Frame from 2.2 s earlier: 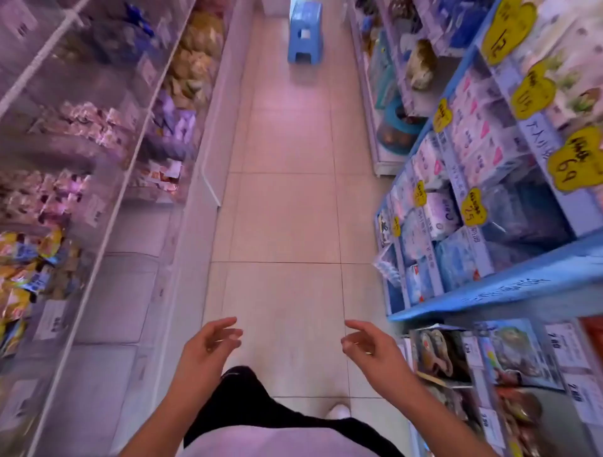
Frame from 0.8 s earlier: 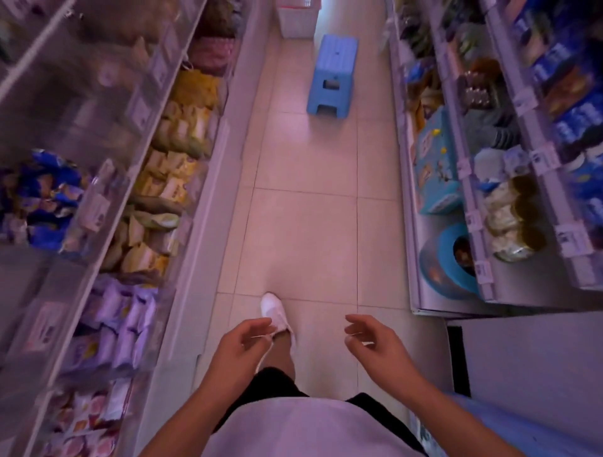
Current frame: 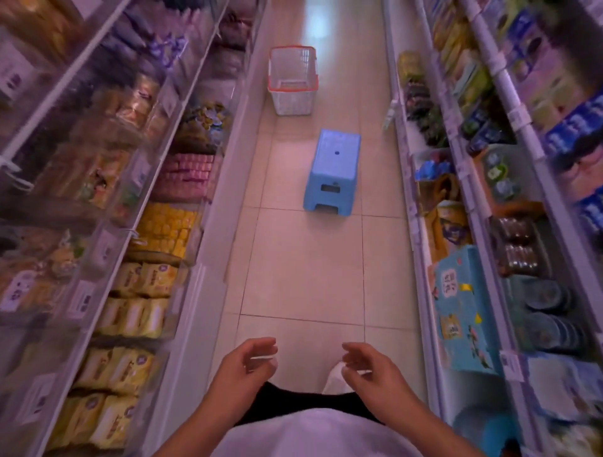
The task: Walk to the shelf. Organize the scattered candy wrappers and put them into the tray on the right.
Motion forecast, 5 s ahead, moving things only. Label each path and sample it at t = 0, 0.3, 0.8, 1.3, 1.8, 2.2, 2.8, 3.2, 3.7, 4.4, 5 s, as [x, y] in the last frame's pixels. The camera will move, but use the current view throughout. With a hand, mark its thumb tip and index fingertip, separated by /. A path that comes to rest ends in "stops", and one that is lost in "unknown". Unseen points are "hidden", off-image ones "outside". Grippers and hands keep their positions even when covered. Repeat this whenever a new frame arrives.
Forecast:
blue-wrapped egg candies: hidden hidden hidden hidden hidden hidden hidden [204, 115] [198, 111] [213, 77] hidden
blue-wrapped egg candy: hidden hidden hidden hidden hidden hidden hidden hidden [213, 107] [221, 82] [224, 98]
left hand: [275, 361]/[277, 342] [273, 240]/[275, 228] [261, 120]/[265, 114] [247, 72]/[246, 68] [219, 82]/[215, 80] [219, 101]/[209, 104] [218, 122]/[209, 118] [208, 119]/[202, 113] [200, 111]/[195, 105] [212, 96]/[204, 94] [208, 106]/[202, 106]
right hand: [344, 371]/[340, 349] [342, 244]/[340, 231] [316, 129]/[315, 122] [293, 75]/[288, 69] [236, 57]/[232, 62] [235, 79]/[225, 86] [226, 107]/[216, 107] [219, 111]/[211, 111] [214, 111]/[201, 109] [211, 81]/[205, 77] [204, 105]/[186, 99]

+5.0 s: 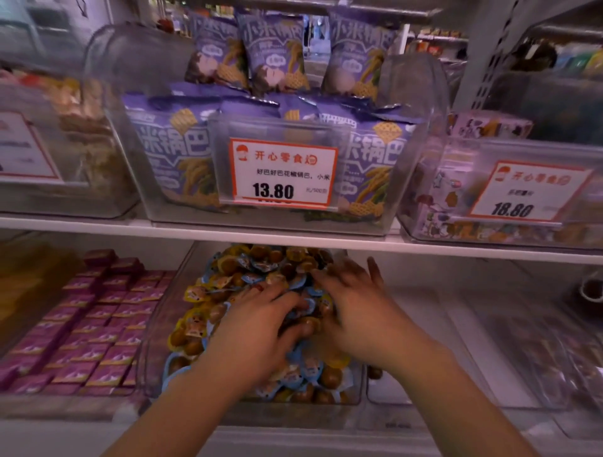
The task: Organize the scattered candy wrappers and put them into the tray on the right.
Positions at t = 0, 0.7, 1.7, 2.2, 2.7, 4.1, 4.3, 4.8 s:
blue-wrapped egg candies: hidden hidden [232, 283] [230, 289] [242, 273] hidden hidden hidden
blue-wrapped egg candy: hidden hidden hidden hidden hidden hidden [240, 334] [239, 306]
left hand: [310, 325]/[307, 309] [280, 306]/[283, 285] [234, 264]/[249, 268] [242, 294]/[247, 281] [250, 274]/[257, 268] [257, 359]/[256, 325] [243, 354]/[249, 319] [246, 314]/[241, 290]
right hand: [321, 312]/[312, 263] [302, 305]/[290, 286] [302, 318]/[302, 300] [302, 298]/[289, 274] [307, 277]/[296, 285] [281, 372]/[276, 328] [277, 354]/[280, 307] [296, 303]/[299, 287]

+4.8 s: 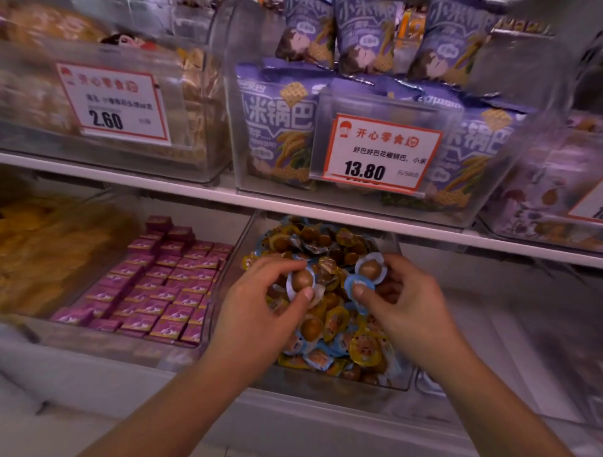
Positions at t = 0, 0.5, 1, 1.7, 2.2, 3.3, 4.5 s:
blue-wrapped egg candy: [301, 281] [387, 285] hidden hidden hidden hidden hidden
blue-wrapped egg candies: [366, 278] [417, 293] hidden hidden hidden hidden hidden
left hand: [308, 290]/[305, 266] [378, 332]/[375, 267] [346, 361]/[337, 334] [295, 310]/[309, 294] [281, 284]/[282, 261] [403, 334]/[376, 250] [384, 329]/[374, 300]
right hand: [353, 286]/[359, 270] [403, 276]/[394, 278] [477, 298]/[465, 290] [349, 338]/[339, 322] [300, 358]/[292, 316] [376, 297]/[355, 280] [400, 293]/[390, 267]

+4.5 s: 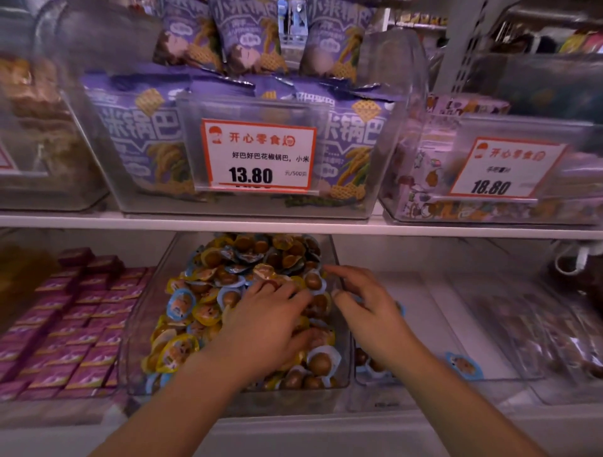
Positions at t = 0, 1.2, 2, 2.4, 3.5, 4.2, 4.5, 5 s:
blue-wrapped egg candies: hidden [235, 296] [232, 305] [311, 300] hidden hidden hidden hidden
blue-wrapped egg candies: hidden hidden hidden hidden [258, 297] [274, 257] [264, 275] [304, 293]
left hand: [322, 329]/[313, 300] [244, 292]/[247, 274] [246, 300]/[245, 278] [320, 294]/[319, 261] [276, 297]/[280, 275] [283, 251]/[275, 237] [258, 249]/[276, 256] [304, 302]/[314, 284]
right hand: [335, 289]/[321, 266] [306, 329]/[288, 307] [273, 326]/[263, 299] [318, 263]/[278, 280] [318, 311]/[315, 276] [319, 311]/[317, 279] [335, 294]/[329, 267] [314, 269]/[273, 275]

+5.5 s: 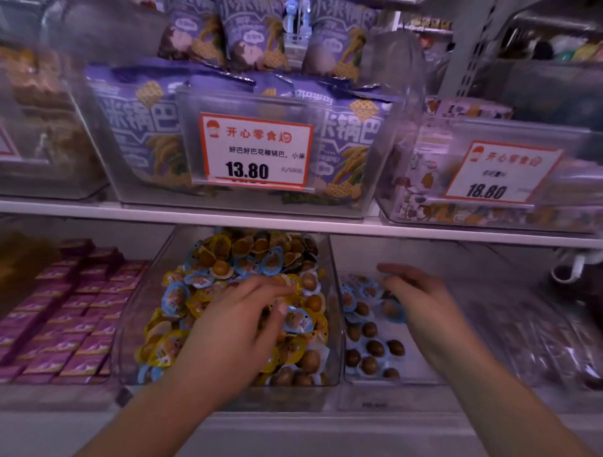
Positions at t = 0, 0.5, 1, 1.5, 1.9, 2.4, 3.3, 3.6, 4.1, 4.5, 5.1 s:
blue-wrapped egg candies: hidden hidden hidden hidden hidden hidden [237, 257] [340, 275] [419, 309] hidden hidden
left hand: [287, 304]/[295, 290] [299, 313]/[299, 302] [214, 292]/[212, 278] [190, 327]/[192, 287] [178, 297]/[198, 266] [210, 289]/[215, 267] [241, 245]/[247, 240] [351, 278]/[356, 245] [433, 320]/[408, 272] [297, 294]/[296, 283] [219, 278]/[221, 261]
right hand: [377, 274]/[372, 271] [329, 300]/[319, 275] [299, 293]/[290, 274] [270, 279]/[260, 244] [268, 280]/[259, 263] [259, 268]/[253, 254] [295, 247]/[285, 251] [344, 255]/[309, 255] [411, 285]/[403, 293] [438, 275]/[432, 276] [271, 306]/[261, 273]

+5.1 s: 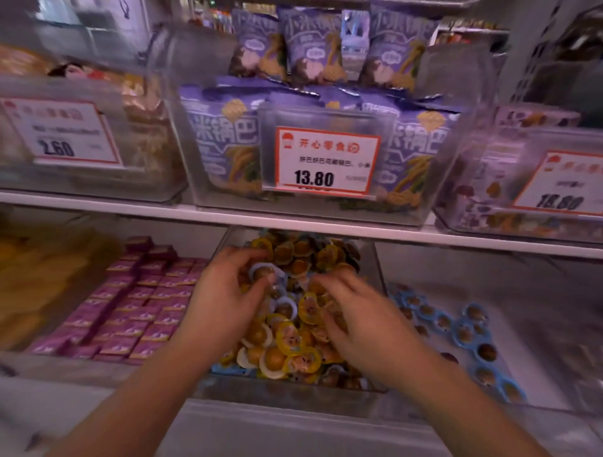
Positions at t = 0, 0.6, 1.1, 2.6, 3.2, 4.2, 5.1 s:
blue-wrapped egg candies: [267, 277] [254, 268] [243, 259] hidden hidden hidden hidden
blue-wrapped egg candies: hidden hidden hidden hidden hidden [235, 281] [290, 273]
left hand: [270, 278]/[273, 262] [256, 319]/[256, 291] [255, 265]/[249, 250] [253, 279]/[260, 271] [240, 326]/[239, 303] [224, 266]/[240, 258] [256, 255]/[265, 241]
right hand: [320, 307]/[310, 275] [277, 318]/[266, 272] [299, 275]/[298, 272] [446, 264]/[436, 263] [263, 303]/[259, 282] [268, 296]/[275, 257] [301, 269]/[290, 263]

